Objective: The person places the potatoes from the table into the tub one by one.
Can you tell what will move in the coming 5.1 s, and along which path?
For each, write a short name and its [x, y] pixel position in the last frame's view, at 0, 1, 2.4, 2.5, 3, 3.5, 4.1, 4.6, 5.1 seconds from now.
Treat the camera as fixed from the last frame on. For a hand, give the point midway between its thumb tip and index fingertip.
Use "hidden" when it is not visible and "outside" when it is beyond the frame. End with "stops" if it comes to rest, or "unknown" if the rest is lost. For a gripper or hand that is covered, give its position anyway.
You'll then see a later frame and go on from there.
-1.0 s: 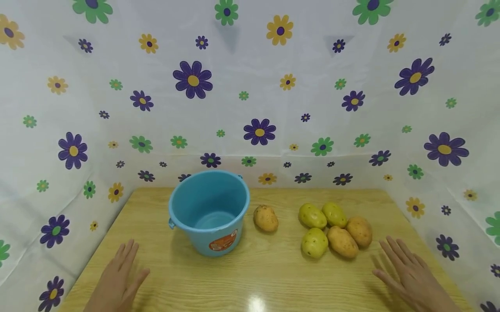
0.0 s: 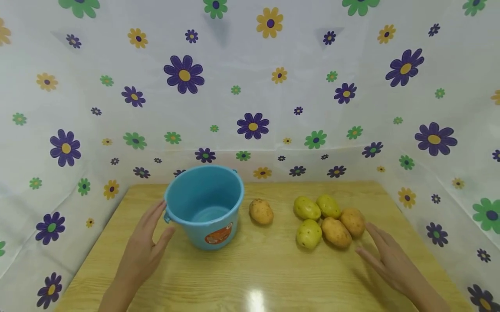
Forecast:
blue plastic tub: [205, 207] [204, 207] [205, 207] [205, 207] [206, 210] [211, 218] [218, 226] stops
oblong brown potato: [336, 232] [336, 232] [334, 232] [334, 231] [337, 231] [346, 223] [342, 215] [320, 205] [291, 199]
left hand: [175, 213] [190, 221] [189, 222] [190, 222] [189, 225] [193, 236] [199, 245] stops
right hand: [359, 233] [345, 230] [336, 232] [335, 232] [340, 231] [347, 223] [342, 215] [323, 205] [294, 198]

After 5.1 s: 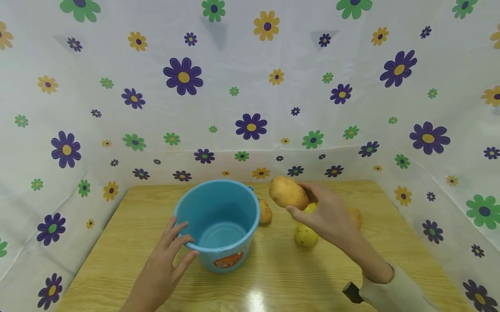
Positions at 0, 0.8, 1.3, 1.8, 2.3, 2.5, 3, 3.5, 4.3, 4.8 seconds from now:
oblong brown potato: [288, 193] [250, 196] [231, 202] [223, 209] [228, 235] stops
right hand: [292, 196] [253, 197] [235, 204] [227, 211] [224, 210] [225, 208] [236, 195] [255, 182] [273, 187] [270, 200]

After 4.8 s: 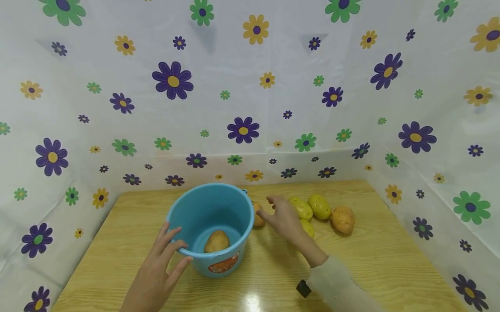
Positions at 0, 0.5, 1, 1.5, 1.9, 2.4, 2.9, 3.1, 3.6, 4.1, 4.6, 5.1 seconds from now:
speckled brown potato: [258, 215] [258, 215] [258, 214] [258, 213] [258, 213] [258, 213] [260, 208] [264, 204] [271, 193] [271, 187] [265, 185] [252, 190]
right hand: [263, 203] [261, 208] [259, 211] [258, 214] [258, 213] [258, 214] [263, 209] [267, 206] [274, 196] [275, 189] [270, 186] [255, 193]

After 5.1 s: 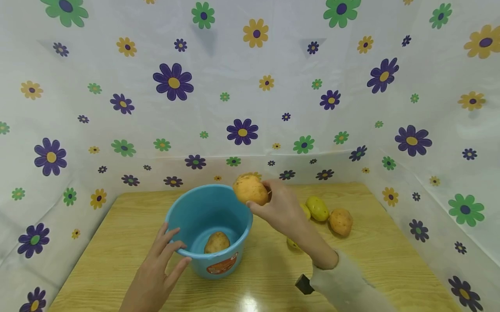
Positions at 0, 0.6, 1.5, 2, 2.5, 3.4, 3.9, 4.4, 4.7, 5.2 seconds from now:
speckled brown potato: [251, 191] [225, 204] [203, 216] [198, 242] stops
right hand: [254, 194] [230, 205] [211, 219] [209, 218] [216, 213] [247, 200] [273, 199] [302, 201] [315, 201] [332, 204]

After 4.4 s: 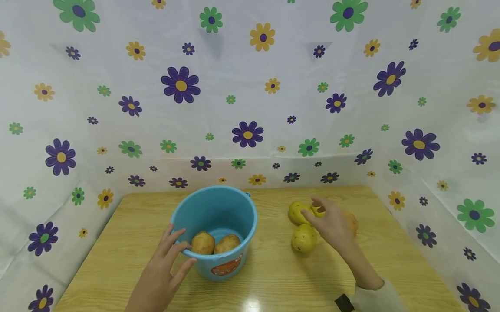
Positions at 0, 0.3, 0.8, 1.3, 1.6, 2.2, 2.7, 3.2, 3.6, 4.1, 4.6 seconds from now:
round brown potato: [351, 223] [351, 223] [351, 223] [351, 223] [343, 225] [344, 225] [344, 225] [348, 223] [350, 220] [347, 216] [342, 213]
right hand: [307, 203] [320, 204] [337, 208] [347, 213] [349, 217] [346, 223] [346, 224] [350, 223] [350, 220] [346, 216] [340, 213]

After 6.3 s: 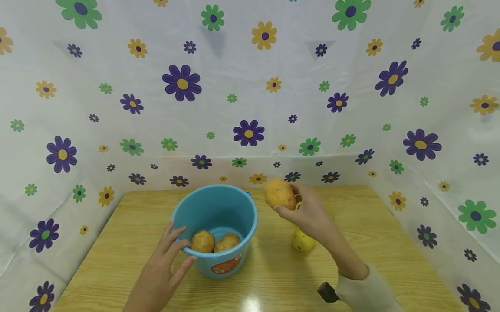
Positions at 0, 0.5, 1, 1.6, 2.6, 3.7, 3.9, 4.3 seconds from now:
round brown potato: [280, 195] [255, 195] [233, 199] [223, 202] [219, 227] stops
right hand: [281, 196] [258, 195] [237, 198] [227, 202] [234, 198] [264, 193] [271, 194] [279, 195]

